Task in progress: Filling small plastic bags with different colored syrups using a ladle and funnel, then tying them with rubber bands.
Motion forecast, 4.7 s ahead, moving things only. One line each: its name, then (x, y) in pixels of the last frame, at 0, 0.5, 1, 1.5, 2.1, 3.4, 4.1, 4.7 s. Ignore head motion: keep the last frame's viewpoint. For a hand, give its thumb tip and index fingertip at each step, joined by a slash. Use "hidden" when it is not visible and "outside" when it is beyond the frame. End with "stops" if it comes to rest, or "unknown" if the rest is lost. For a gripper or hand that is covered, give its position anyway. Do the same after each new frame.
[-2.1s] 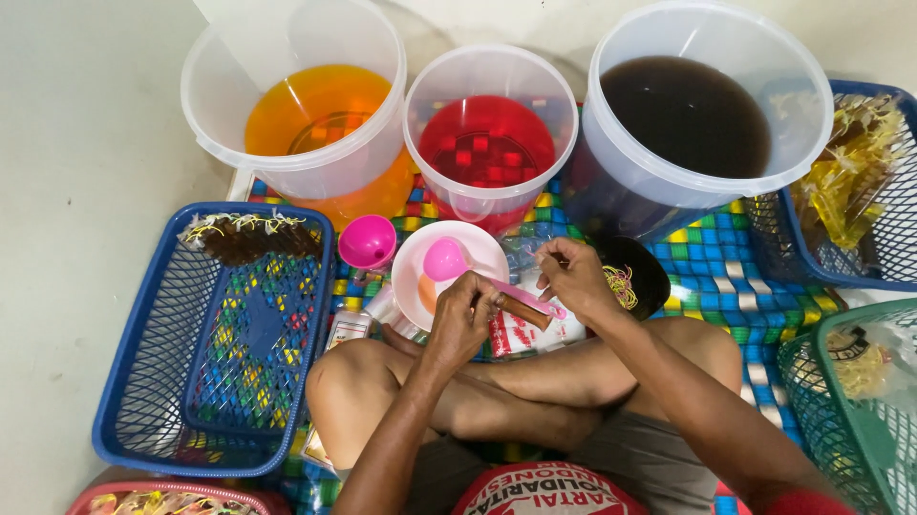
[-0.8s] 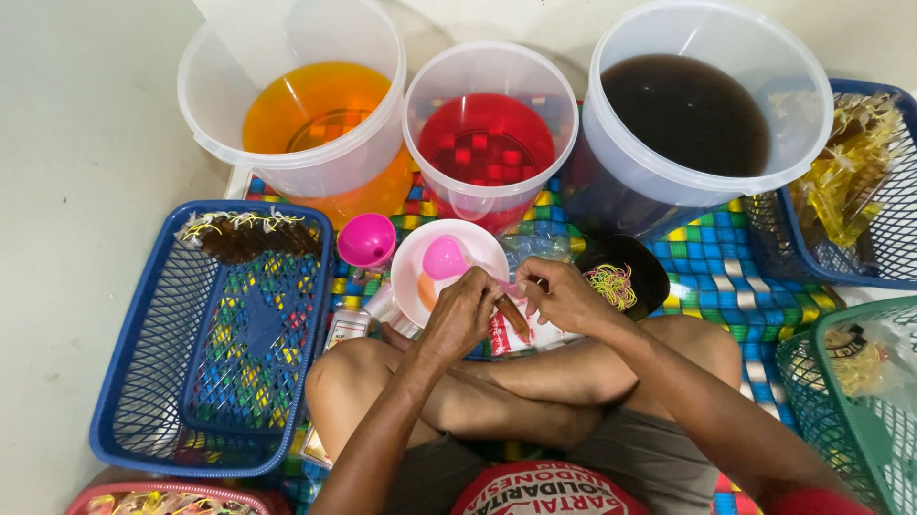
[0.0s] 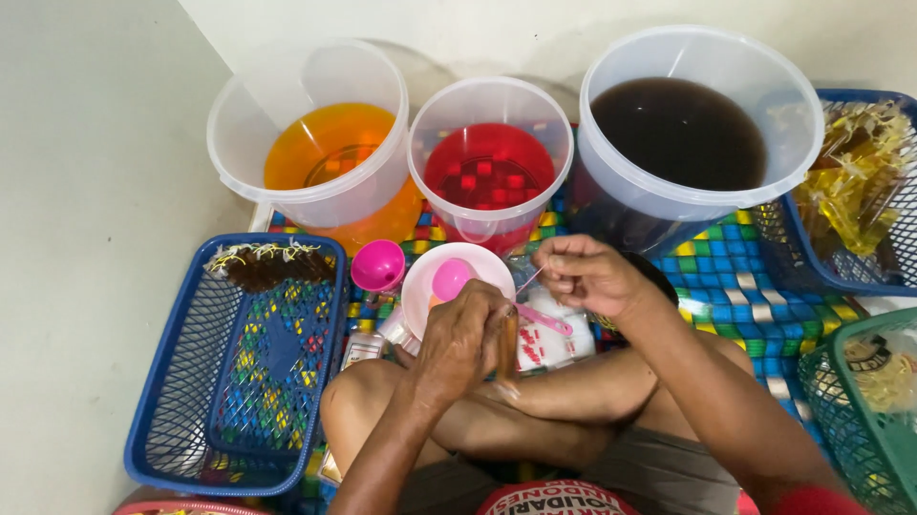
small bag of brown syrup: (507, 343) (485, 263) (531, 314) (542, 252) (487, 270) (520, 279) (547, 329) (527, 321)
pink rubber band: (529, 280) (486, 289) (552, 258) (519, 281) (540, 259) (520, 260) (540, 299) (515, 300)
left hand: (508, 306)/(506, 309) (467, 254)/(466, 264) (527, 275)/(523, 283) (513, 241)/(517, 252) (513, 264)/(512, 274) (500, 266)/(498, 277) (528, 316)/(520, 316) (502, 307)/(494, 317)
right hand: (551, 261)/(546, 265) (518, 302)/(512, 306) (586, 235)/(583, 239) (520, 316)/(515, 323) (579, 257)/(576, 263) (551, 262)/(541, 260) (569, 294)/(550, 294) (546, 292)/(528, 289)

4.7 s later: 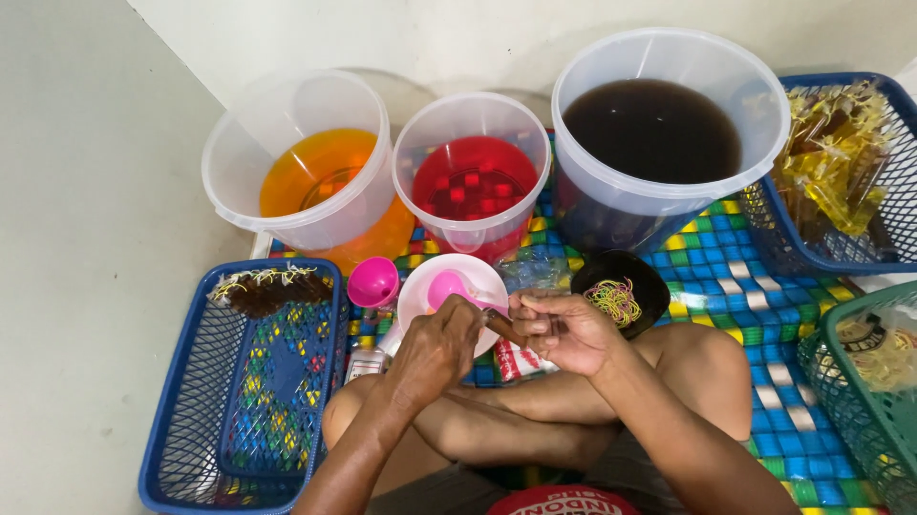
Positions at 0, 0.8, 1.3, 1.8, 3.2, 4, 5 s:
small bag of brown syrup: (506, 329) (504, 336) (487, 334) (492, 350) (506, 346) (508, 355) (505, 342)
pink rubber band: (497, 309) (497, 305) (478, 320) hidden (502, 322) (498, 324) hidden
left hand: (481, 317)/(474, 327) (483, 313)/(481, 321) (471, 349)/(473, 337) (485, 349)/(479, 342) (501, 330)/(502, 330) (495, 324)/(499, 333) (505, 329)/(508, 319)
right hand: (529, 300)/(512, 298) (521, 294)/(513, 298) (488, 313)/(476, 309) (492, 348)/(480, 336) (508, 319)/(500, 328) stops

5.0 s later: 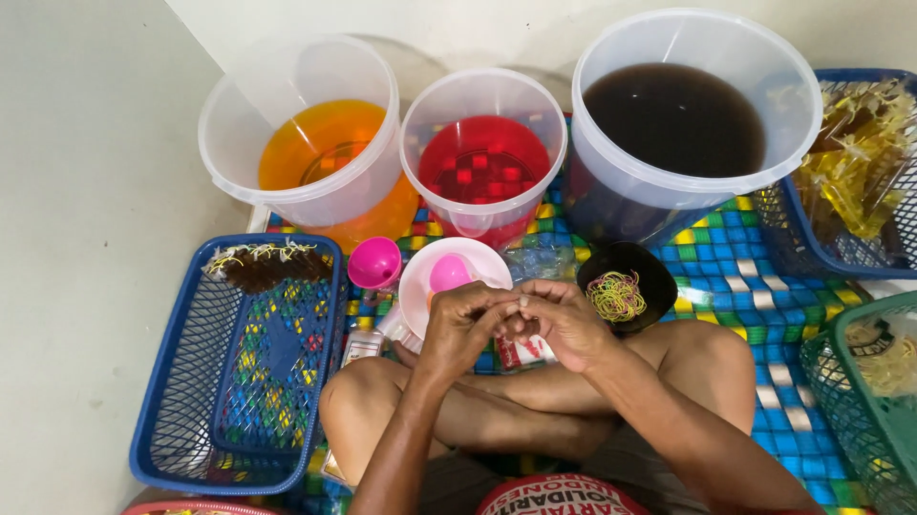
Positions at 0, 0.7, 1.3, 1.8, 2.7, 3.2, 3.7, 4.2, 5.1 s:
small bag of brown syrup: (516, 320) (490, 304) (471, 311) (469, 311) (445, 301) (307, 282) (282, 280) (305, 268) (310, 256)
left hand: (518, 307)/(521, 297) (454, 269)/(453, 269) (436, 265)/(438, 265) (431, 268)/(431, 266) (452, 300)/(448, 287) (324, 283)/(313, 272) (309, 287)/(299, 279) (327, 282)/(320, 280) (330, 276)/(322, 276)
right hand: (516, 299)/(509, 299) (496, 337)/(480, 339) (501, 339)/(484, 343) (501, 341)/(488, 344) (453, 291)/(448, 294) (308, 268)/(300, 269) (274, 264)/(272, 272) (308, 256)/(303, 256) (309, 247)/(301, 246)

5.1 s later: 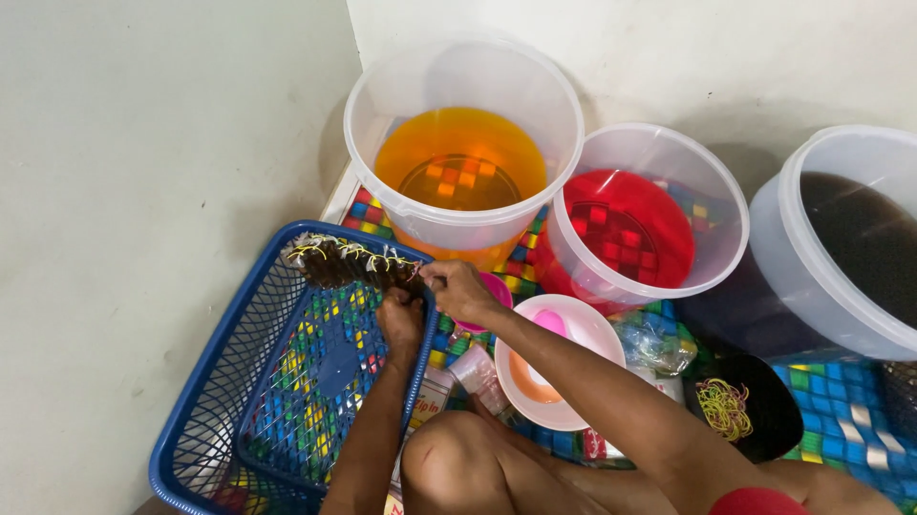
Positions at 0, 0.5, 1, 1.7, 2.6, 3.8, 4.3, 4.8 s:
left hand: (419, 302)/(410, 299) (352, 295)/(334, 302) (357, 289)/(338, 292) (353, 277)/(311, 278) (354, 285)/(292, 275) (420, 295)/(405, 297) (352, 284)/(343, 285) (359, 290)/(342, 289)

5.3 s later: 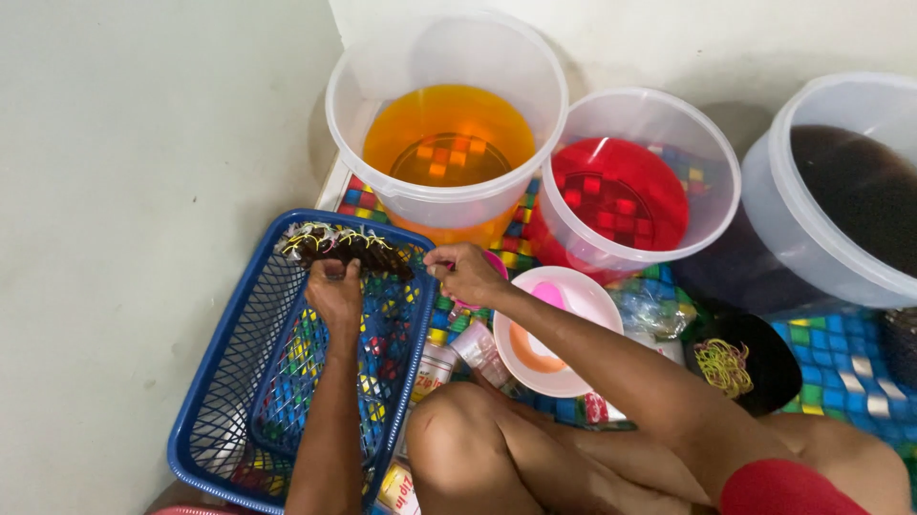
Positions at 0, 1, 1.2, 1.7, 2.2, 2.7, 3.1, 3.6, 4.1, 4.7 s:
empty clear plastic bag: hidden hidden hidden hidden (701, 415) (713, 427) (688, 435) (718, 456) (694, 494) (700, 480)
pink plastic ladle: (550, 298) (550, 298) (551, 336) (569, 356) (647, 385) stops
left hand: (355, 264)/(338, 268) (629, 454)/(626, 445) (627, 462)/(621, 451) (633, 468)/(631, 461) (671, 464)/(664, 452) (694, 395)/(700, 392) (685, 398)/(692, 406) (721, 459)/(732, 454) (724, 450)/(727, 450) (708, 447)/(710, 456)
right hand: (436, 272)/(427, 267) (694, 383)/(688, 384) (661, 404)/(654, 395) (668, 405)/(660, 413) (720, 403)/(714, 394) (739, 437)/(732, 425) (701, 455)/(691, 439) (734, 443)/(721, 426) (731, 433)/(723, 427) (730, 446)/(723, 437)

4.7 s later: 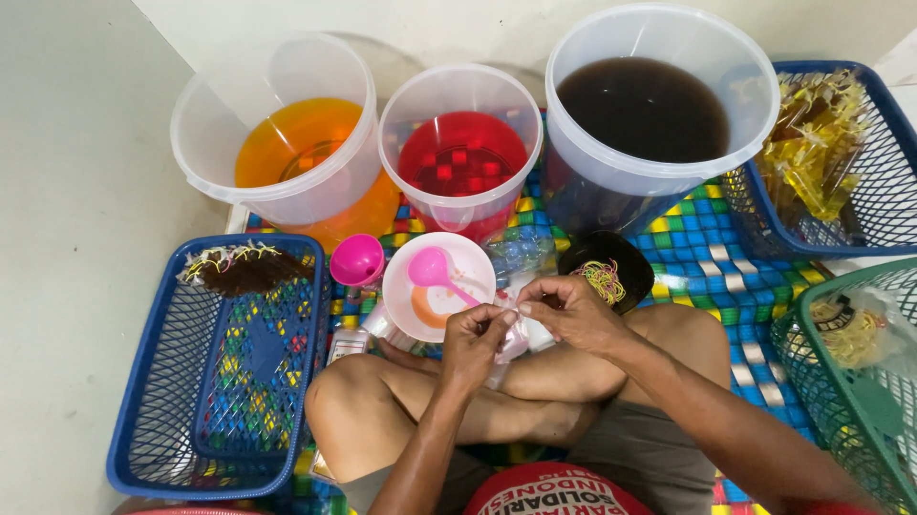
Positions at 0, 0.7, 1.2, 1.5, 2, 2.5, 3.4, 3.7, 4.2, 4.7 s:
empty clear plastic bag: (510, 343) (508, 358) (524, 356) (558, 357) (541, 333) (549, 357) (542, 357) (540, 363) (537, 368) (548, 351)
left hand: (512, 317)/(515, 322) (515, 322)/(511, 321) (525, 323)/(512, 324) (539, 331)/(536, 331) (530, 324)/(524, 324) (541, 325)/(531, 324) (551, 348)/(545, 328) (549, 357)/(549, 341) (546, 360)/(543, 338) (553, 351)/(550, 337)
right hand: (525, 310)/(521, 305) (525, 307)/(516, 290) (524, 316)/(518, 296) (536, 313)/(532, 298) (543, 295)/(536, 289) (541, 319)/(536, 306) (553, 320)/(556, 313) (559, 326)/(556, 326) (558, 331)/(563, 331) (557, 323)/(566, 327)

